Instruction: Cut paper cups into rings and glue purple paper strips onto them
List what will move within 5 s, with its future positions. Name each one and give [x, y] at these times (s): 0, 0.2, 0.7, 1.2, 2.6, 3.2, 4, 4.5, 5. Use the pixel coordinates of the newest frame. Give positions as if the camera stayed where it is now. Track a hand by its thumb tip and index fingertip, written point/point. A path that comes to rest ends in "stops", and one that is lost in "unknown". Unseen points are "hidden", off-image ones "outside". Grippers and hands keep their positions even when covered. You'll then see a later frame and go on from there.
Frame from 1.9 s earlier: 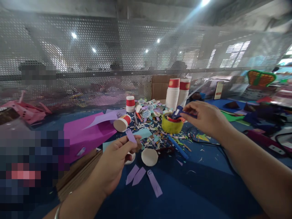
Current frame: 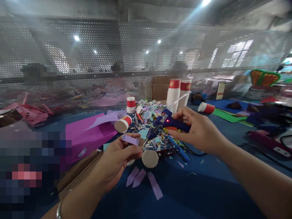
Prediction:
blue hot glue gun: [168, 122] [169, 122] [167, 122] [168, 122] [188, 105] [182, 113] [184, 116] stops
purple buckle strip with cardboard piece: [132, 141] [133, 140] [133, 140] [134, 140] [132, 140] [127, 138] [125, 137] [125, 137] [128, 140]
pointed purple paper strip: [139, 178] [139, 178] [139, 178] [139, 178] [139, 178] [139, 178] [139, 178] [139, 186] [147, 152]
left hand: [143, 145]/[140, 136] [143, 146]/[141, 137] [144, 145]/[142, 138] [144, 147]/[142, 138] [142, 143]/[140, 134] [135, 138]/[136, 134] [134, 137]/[135, 131] [135, 137]/[136, 133] [144, 147]/[140, 137]
right hand: [167, 131]/[174, 122] [168, 130]/[174, 122] [168, 131]/[173, 122] [168, 130]/[173, 122] [188, 111]/[196, 105] [180, 113]/[183, 113] [143, 178]/[142, 172] [148, 185]/[147, 185] [154, 151]/[152, 152]

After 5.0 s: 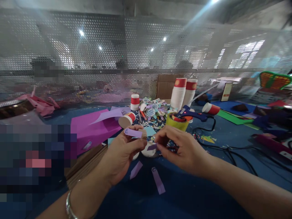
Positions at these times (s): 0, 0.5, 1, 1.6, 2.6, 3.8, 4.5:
purple buckle strip with cardboard piece: [135, 133] [136, 132] [139, 133] [139, 132] [139, 133] [141, 138] [143, 140]
pointed purple paper strip: [152, 147] [152, 142] [152, 142] [151, 148] [158, 142] [157, 147] [157, 151]
left hand: [151, 141]/[147, 132] [154, 141]/[144, 129] [156, 144]/[147, 132] [153, 141]/[148, 131] [152, 141]/[147, 129] [158, 144]/[152, 137] [161, 147]/[155, 141]
right hand: [160, 146]/[158, 146] [156, 143]/[156, 142] [155, 144]/[155, 142] [155, 142]/[154, 140] [158, 141]/[159, 140] [154, 145]/[157, 140] [153, 148]/[157, 144]

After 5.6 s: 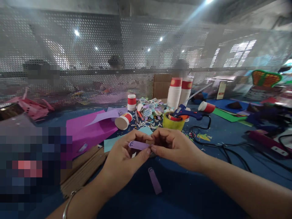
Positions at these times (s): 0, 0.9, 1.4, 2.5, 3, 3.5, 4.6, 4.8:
purple buckle strip with cardboard piece: [139, 145] [130, 139] [134, 140] [138, 142] [142, 139] [142, 137] [146, 136] [145, 134]
pointed purple paper strip: hidden [154, 139] [153, 148] hidden [160, 160] [155, 157] [149, 158] [149, 157]
left hand: [154, 148]/[151, 142] [145, 135]/[140, 136] [147, 142]/[139, 127] [152, 145]/[143, 134] [155, 147]/[145, 133] [154, 146]/[150, 139] [151, 148]/[149, 147] [149, 146]/[151, 148]
right hand: [150, 149]/[153, 148] [153, 141]/[150, 139] [151, 146]/[148, 147] [150, 155]/[147, 140] [151, 154]/[147, 140] [151, 147]/[149, 138] [155, 133]/[159, 138] [156, 133]/[162, 140]

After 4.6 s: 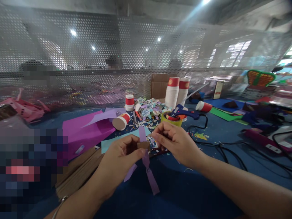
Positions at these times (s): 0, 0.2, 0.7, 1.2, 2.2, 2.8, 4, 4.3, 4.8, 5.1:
purple buckle strip with cardboard piece: [142, 136] [141, 135] [123, 132] [126, 141] [129, 136] [120, 131] [139, 128] [139, 128] [136, 131] [133, 133]
pointed purple paper strip: [146, 159] [146, 157] [135, 144] [143, 139] [147, 145] [138, 136] [152, 137] [152, 138] [149, 142] [149, 144]
white paper cup base: [143, 151] [143, 151] [143, 151] [143, 151] [143, 151] [143, 151] [143, 151] [142, 150] [139, 139] [140, 141]
left hand: [148, 148]/[146, 148] [146, 146]/[147, 148] [130, 136]/[128, 135] [138, 138]/[134, 127] [143, 140]/[136, 130] [131, 130]/[126, 126] [137, 144]/[133, 144] [133, 145]/[135, 147] [138, 137]/[132, 132] [140, 139]/[140, 133]
right hand: [152, 134]/[155, 138] [152, 134]/[159, 140] [152, 134]/[154, 138] [152, 135]/[157, 140] [146, 146]/[151, 150] [151, 143]/[155, 148] [153, 137]/[153, 136] [153, 138]/[153, 138] [149, 142]/[151, 143] [148, 144]/[150, 145]

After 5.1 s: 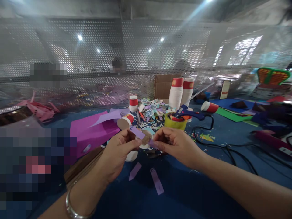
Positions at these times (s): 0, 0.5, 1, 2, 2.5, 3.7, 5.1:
purple buckle strip with cardboard piece: [138, 133] [136, 133] [137, 133] [115, 125] [115, 127] [116, 131] [119, 130]
pointed purple paper strip: [153, 144] [151, 145] [150, 145] [132, 129] [132, 128] [131, 128] [133, 124]
white paper cup base: [145, 141] [144, 140] [143, 140] [118, 128] [119, 128] [117, 131] [121, 129]
white paper cup base: [132, 155] [132, 155] [132, 155] [132, 155] [141, 153] [143, 140] [142, 140]
left hand: [145, 138]/[144, 133] [146, 137]/[145, 132] [144, 137]/[141, 132] [124, 126]/[119, 125] [123, 126]/[119, 123] [126, 129]/[120, 121] [134, 132]/[125, 120]
right hand: [152, 144]/[154, 144] [152, 146]/[154, 146] [152, 146]/[154, 146] [137, 161]/[134, 158] [144, 153]/[147, 155] [145, 143]/[145, 135] [144, 145]/[140, 134]

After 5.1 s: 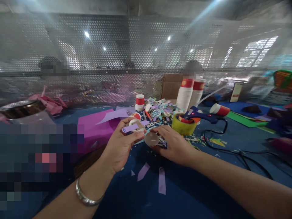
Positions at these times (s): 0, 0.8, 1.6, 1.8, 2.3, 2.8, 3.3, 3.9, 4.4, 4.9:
purple buckle strip with cardboard piece: [131, 128] [144, 141] [143, 144] [145, 144] [146, 144] [146, 139] [145, 142] [144, 144] [143, 145] [141, 143]
pointed purple paper strip: [145, 123] [168, 144] [166, 142] hidden hidden hidden hidden hidden hidden hidden
white paper cup base: [136, 127] [151, 143] [148, 143] [150, 143] [150, 143] hidden hidden hidden hidden hidden
white paper cup base: [151, 139] [158, 142] [157, 143] [157, 143] [157, 144] [158, 143] [158, 144] [156, 143] [156, 141] [154, 141]
left hand: [147, 131]/[137, 118] [164, 155]/[160, 135] [164, 155]/[162, 134] [162, 155]/[163, 139] [163, 157]/[166, 140] [157, 140]/[158, 129] [163, 145]/[165, 131] [161, 149]/[159, 133] [159, 149]/[155, 132] [158, 141]/[152, 132]
right hand: [154, 145]/[150, 133] [164, 150]/[155, 136] [161, 151]/[153, 135] [162, 151]/[152, 135] [162, 152]/[152, 136] [164, 151]/[152, 136] [165, 150]/[152, 138] [162, 150]/[151, 136] [162, 149]/[151, 134] [159, 151]/[152, 135]

